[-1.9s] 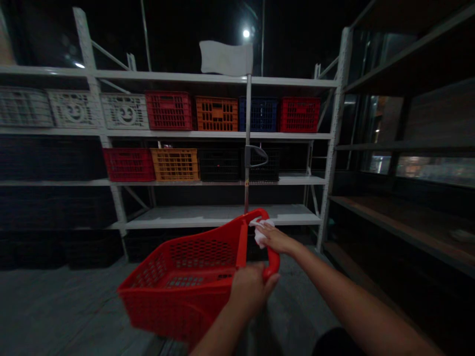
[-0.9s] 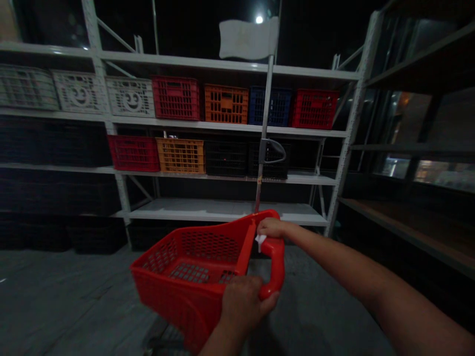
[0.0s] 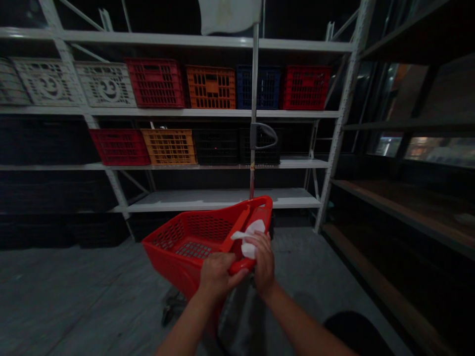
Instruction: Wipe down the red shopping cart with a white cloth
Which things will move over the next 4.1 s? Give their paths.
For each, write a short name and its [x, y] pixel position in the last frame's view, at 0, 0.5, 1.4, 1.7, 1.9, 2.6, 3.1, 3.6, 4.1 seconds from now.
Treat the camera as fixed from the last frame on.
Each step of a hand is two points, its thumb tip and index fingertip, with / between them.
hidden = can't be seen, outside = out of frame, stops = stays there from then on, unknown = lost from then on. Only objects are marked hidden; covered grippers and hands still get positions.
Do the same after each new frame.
white cloth: [250, 238] [247, 242] [253, 231] [241, 237] [228, 258] [252, 237] [251, 243] [250, 249] [249, 256]
left hand: [245, 268]/[236, 265] [217, 278]/[223, 273] [236, 264]/[225, 254] [226, 262]/[214, 260] [220, 264]/[206, 266] [206, 267]/[194, 260] [197, 267]/[190, 255] [180, 265]/[181, 251] [171, 252]/[172, 255]
right hand: [260, 248]/[246, 240] [251, 253]/[242, 238] [239, 222]/[241, 223] [220, 231]/[225, 235] [204, 248]/[211, 254] [251, 237]/[249, 231] unknown

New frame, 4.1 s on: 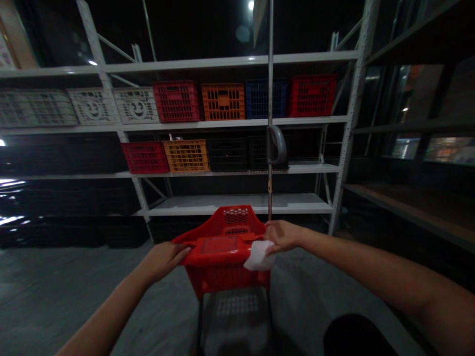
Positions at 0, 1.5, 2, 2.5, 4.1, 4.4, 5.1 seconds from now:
red shopping cart: [230, 251] [225, 251] [222, 251] [227, 254] [245, 249] [243, 254] [240, 254]
white cloth: [260, 255] hidden hidden [249, 182] [226, 265] [254, 255] [253, 242]
left hand: [191, 248]/[191, 252] [222, 248]/[220, 243] [241, 251]/[235, 257] [236, 253]/[231, 258] [218, 249]/[219, 257] [207, 247]/[210, 253] [226, 255]/[213, 264]

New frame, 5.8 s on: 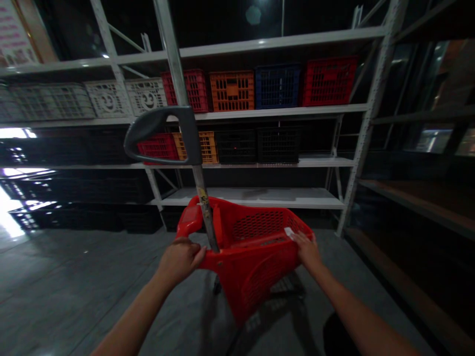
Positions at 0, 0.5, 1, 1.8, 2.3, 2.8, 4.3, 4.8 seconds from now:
red shopping cart: [251, 252] [247, 258] [239, 258] [239, 251] [240, 253] [239, 254] [258, 256] [252, 251]
white cloth: [290, 234] [266, 249] [244, 243] [208, 232] [211, 242] [214, 214] [228, 239] [237, 233]
left hand: [206, 248]/[196, 259] [195, 253]/[187, 260] [206, 259]/[192, 267] [206, 258]/[193, 268] [207, 259]/[195, 268] [208, 260]/[197, 269] [211, 232]/[198, 244] [208, 231]/[196, 239]
right hand: [298, 247]/[287, 237] [279, 260]/[265, 252] unknown

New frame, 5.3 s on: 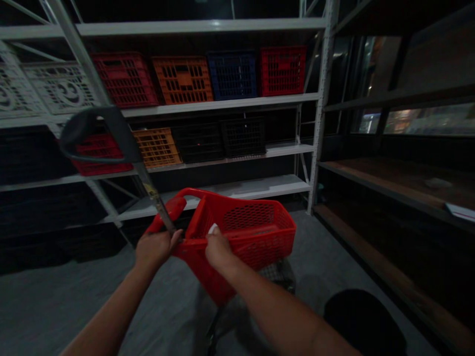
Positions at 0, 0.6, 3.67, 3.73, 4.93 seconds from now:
white cloth: [213, 229] [290, 229] hidden [226, 318] [229, 325]
right hand: [204, 244]/[200, 244] [289, 227]/[287, 227] [229, 294]/[228, 270] [227, 318]/[229, 279] [229, 303]/[230, 301]

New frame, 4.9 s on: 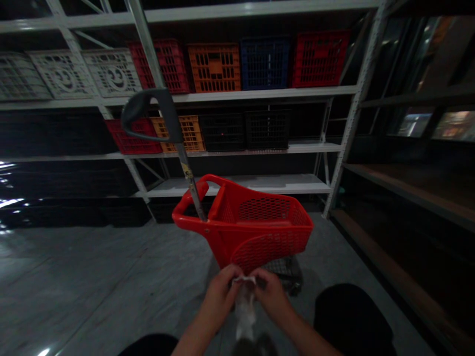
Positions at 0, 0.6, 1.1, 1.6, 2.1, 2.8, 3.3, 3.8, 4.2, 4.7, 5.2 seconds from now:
red shopping cart: [246, 225] [246, 225] [246, 225] [247, 228] [246, 227] [248, 225] [247, 222] [248, 218] [246, 217] [229, 220] [222, 222]
white cloth: [246, 305] [244, 310] [275, 236] [267, 230] [238, 224] [237, 221] [288, 215] [235, 210] [300, 217] [275, 239] [265, 237]
left hand: [243, 279]/[244, 283] [238, 280]/[246, 280] [202, 236]/[199, 232] [203, 217]/[195, 222] [204, 216]/[195, 220] [203, 213]/[196, 218] [207, 210]/[198, 214] [207, 207]/[200, 211] [202, 202]/[196, 204] [264, 231]/[262, 233] [258, 235]/[252, 242]
right hand: [246, 285]/[246, 284] [279, 256]/[277, 255] [275, 231]/[269, 219] [266, 235]/[255, 224] [250, 234]/[238, 221] [248, 229]/[238, 220] [289, 228]/[283, 216] [239, 224]/[232, 213] [302, 227]/[293, 217] [287, 252]/[274, 242] [273, 248]/[265, 235]

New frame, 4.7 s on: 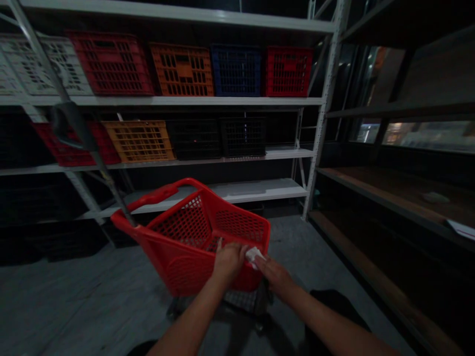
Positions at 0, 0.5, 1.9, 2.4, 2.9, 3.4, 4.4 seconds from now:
red shopping cart: [202, 240] [195, 244] [199, 256] [197, 265] [205, 261] [211, 256] [209, 264]
white cloth: [255, 256] [245, 255] [253, 237] [243, 266] [235, 237] [237, 256] [248, 195]
left hand: [243, 250]/[240, 251] [236, 256]/[230, 264] [211, 296]/[207, 301] [243, 304]/[236, 304] [234, 308]/[226, 311] [229, 308]/[219, 310] [198, 335]/[185, 335]
right hand: [268, 270]/[254, 260] [253, 268]/[244, 254] [264, 245]/[254, 236] [259, 279]/[242, 277] [242, 249]/[231, 246] [244, 267]/[230, 266] [250, 201]/[244, 198]

